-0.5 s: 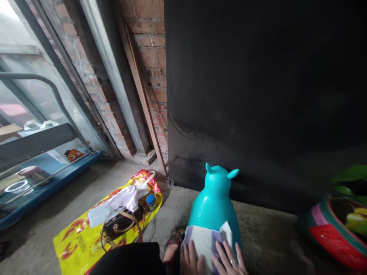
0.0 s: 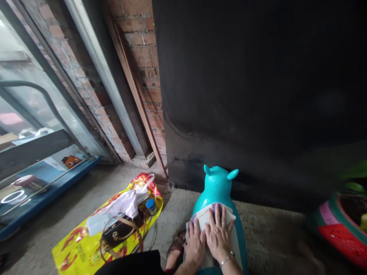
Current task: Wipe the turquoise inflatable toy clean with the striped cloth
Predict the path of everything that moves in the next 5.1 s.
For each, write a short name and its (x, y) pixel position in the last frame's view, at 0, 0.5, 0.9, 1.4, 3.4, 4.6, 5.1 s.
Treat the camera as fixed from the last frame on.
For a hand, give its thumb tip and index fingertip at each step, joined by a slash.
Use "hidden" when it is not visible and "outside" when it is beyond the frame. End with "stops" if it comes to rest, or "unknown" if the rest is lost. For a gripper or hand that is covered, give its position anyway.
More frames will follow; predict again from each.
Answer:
white and purple striped cloth: (209, 224) (213, 246) (215, 225) (222, 252) (212, 213) (209, 228) (210, 224)
right hand: (210, 225)/(209, 209) (217, 266)/(216, 245) (218, 224)/(220, 210) (228, 270)/(239, 260) (219, 209)/(226, 202) (216, 230)/(224, 219) (214, 228)/(221, 217)

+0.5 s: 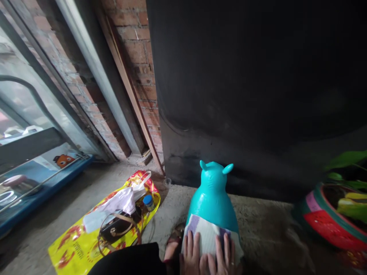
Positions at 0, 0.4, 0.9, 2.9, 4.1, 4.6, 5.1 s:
white and purple striped cloth: (209, 237) (210, 217) (217, 242) (207, 207) (205, 221) stops
left hand: (203, 255)/(196, 235) (205, 222)/(200, 209) (211, 256)/(211, 233) (204, 221)/(200, 206) (195, 234)/(194, 219) unknown
right hand: (212, 255)/(211, 236) (213, 217)/(215, 204) (222, 258)/(232, 249) (214, 202)/(221, 196) (211, 222)/(218, 212) (209, 221)/(216, 210) (213, 223)/(219, 214)

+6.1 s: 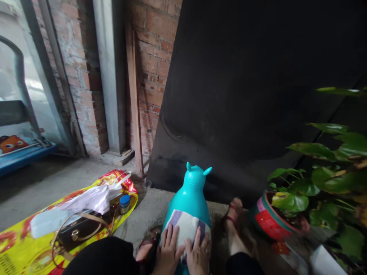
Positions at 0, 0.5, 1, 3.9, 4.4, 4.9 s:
white and purple striped cloth: (187, 231) (187, 212) (186, 224) (191, 226) (188, 213) (185, 222)
left hand: (178, 246)/(176, 228) (180, 220)/(176, 209) (179, 237)/(175, 223) (186, 242)/(185, 223) (184, 225)/(181, 211) (181, 228)/(176, 215)
right hand: (190, 241)/(200, 230) (191, 210)/(197, 200) (189, 236)/(196, 224) unknown

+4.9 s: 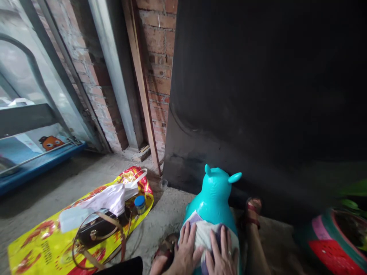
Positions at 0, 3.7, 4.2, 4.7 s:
white and purple striped cloth: (205, 238) (200, 249) (204, 270) outside
left hand: (200, 246)/(193, 225) (193, 272)/(188, 249) (184, 261)/(186, 237) (197, 273)/(202, 266)
right hand: (209, 247)/(211, 230) (204, 264)/(203, 240) (230, 260)/(228, 245) outside

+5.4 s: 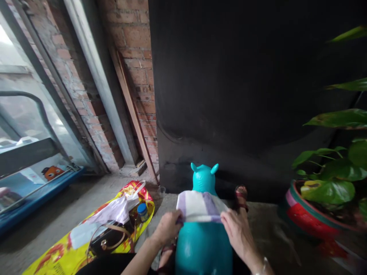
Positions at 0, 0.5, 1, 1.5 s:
white and purple striped cloth: (201, 207) (198, 227) (199, 215) (202, 233)
left hand: (177, 227)/(181, 223) (192, 233)/(186, 222) (195, 220)/(189, 210) (197, 244)/(190, 228)
right hand: (222, 221)/(220, 222) (206, 222)/(207, 209) (205, 213)/(207, 202) (203, 237)/(211, 223)

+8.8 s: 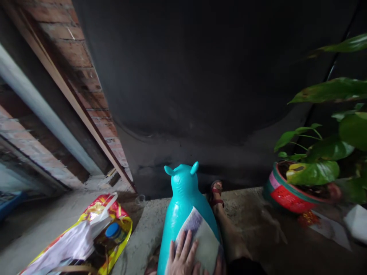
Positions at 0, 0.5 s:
white and purple striped cloth: (201, 240) (188, 216)
left hand: (192, 258)/(197, 239) (182, 229)/(181, 215)
right hand: (204, 240)/(209, 233) (192, 217)/(199, 204)

